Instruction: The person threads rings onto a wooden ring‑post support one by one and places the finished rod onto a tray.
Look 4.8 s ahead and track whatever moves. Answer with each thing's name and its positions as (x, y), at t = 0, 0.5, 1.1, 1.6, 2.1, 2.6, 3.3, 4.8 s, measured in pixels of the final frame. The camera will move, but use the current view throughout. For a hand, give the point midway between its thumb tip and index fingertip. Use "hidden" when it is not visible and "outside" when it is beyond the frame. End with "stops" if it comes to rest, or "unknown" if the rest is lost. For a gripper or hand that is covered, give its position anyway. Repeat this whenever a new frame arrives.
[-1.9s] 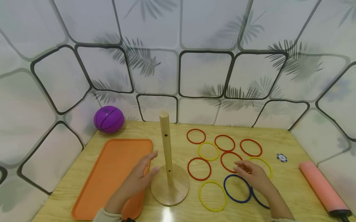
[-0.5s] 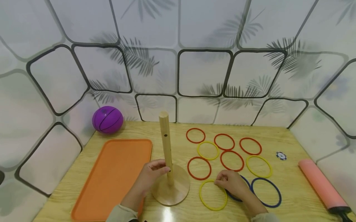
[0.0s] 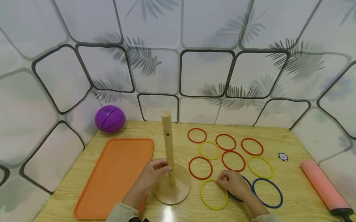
yellow plastic ring: (214, 194) (214, 193) (216, 183) (222, 172) (224, 168) (220, 160) (209, 132) (170, 147)
left hand: (172, 165) (172, 166) (165, 169) (162, 175) (163, 179) stops
right hand: (216, 182) (219, 180) (221, 171) (229, 160) (231, 156) (228, 147) (218, 119) (179, 132)

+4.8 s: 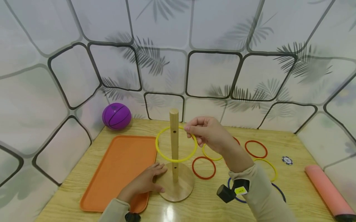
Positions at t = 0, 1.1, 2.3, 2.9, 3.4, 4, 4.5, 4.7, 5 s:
yellow plastic ring: (176, 144) (179, 176) (184, 181) stops
right hand: (186, 130) (187, 163) (198, 170) (218, 169) (238, 171) (250, 175) (246, 179) stops

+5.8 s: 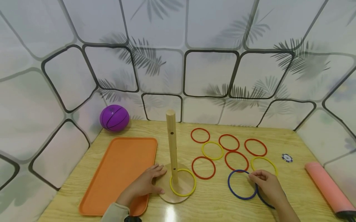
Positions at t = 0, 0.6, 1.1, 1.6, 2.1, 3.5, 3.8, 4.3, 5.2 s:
blue plastic ring: (243, 184) (241, 181) (241, 178) (239, 172) (231, 156) (196, 111) (182, 114) (177, 133) (181, 158)
right hand: (248, 175) (248, 173) (249, 170) (247, 164) (240, 147) (209, 99) (195, 100) (189, 119) (190, 147)

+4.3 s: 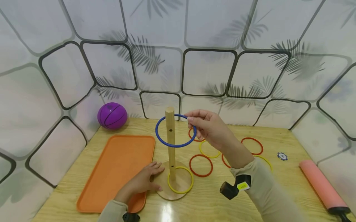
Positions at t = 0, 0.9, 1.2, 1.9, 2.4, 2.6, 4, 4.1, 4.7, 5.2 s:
blue plastic ring: (176, 131) (179, 156) (180, 166) (181, 177) (182, 179) stops
right hand: (187, 118) (188, 144) (188, 155) (189, 167) (189, 170) (191, 172) (242, 173) (248, 173) (275, 178) (279, 181)

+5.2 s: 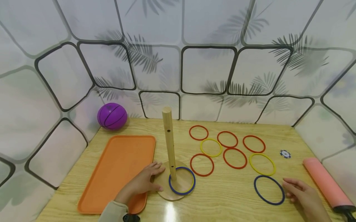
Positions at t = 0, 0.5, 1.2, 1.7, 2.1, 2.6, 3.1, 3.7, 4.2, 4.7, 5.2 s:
blue plastic ring: (269, 190) (269, 190) (272, 195) (265, 192) (255, 182) (239, 169) (227, 153) (217, 124) (184, 116) (176, 133) (178, 151)
right hand: (282, 180) (275, 181) (274, 183) (272, 181) (263, 171) (249, 159) (238, 142) (229, 111) (198, 101) (188, 118) (187, 137)

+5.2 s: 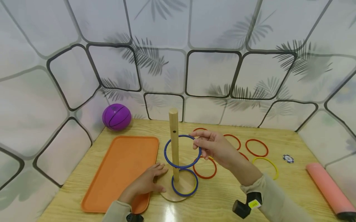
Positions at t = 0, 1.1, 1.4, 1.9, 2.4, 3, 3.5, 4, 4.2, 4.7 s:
blue plastic ring: (182, 152) (185, 176) (186, 176) (185, 179) stops
red plastic ring: (205, 168) (205, 168) (205, 168) (205, 168) (205, 168) (205, 168) (205, 168) (205, 168) (206, 173) (209, 179)
right hand: (191, 138) (192, 165) (193, 168) (196, 174) (205, 174) (220, 172) (215, 164) (213, 165) (213, 167) (214, 168)

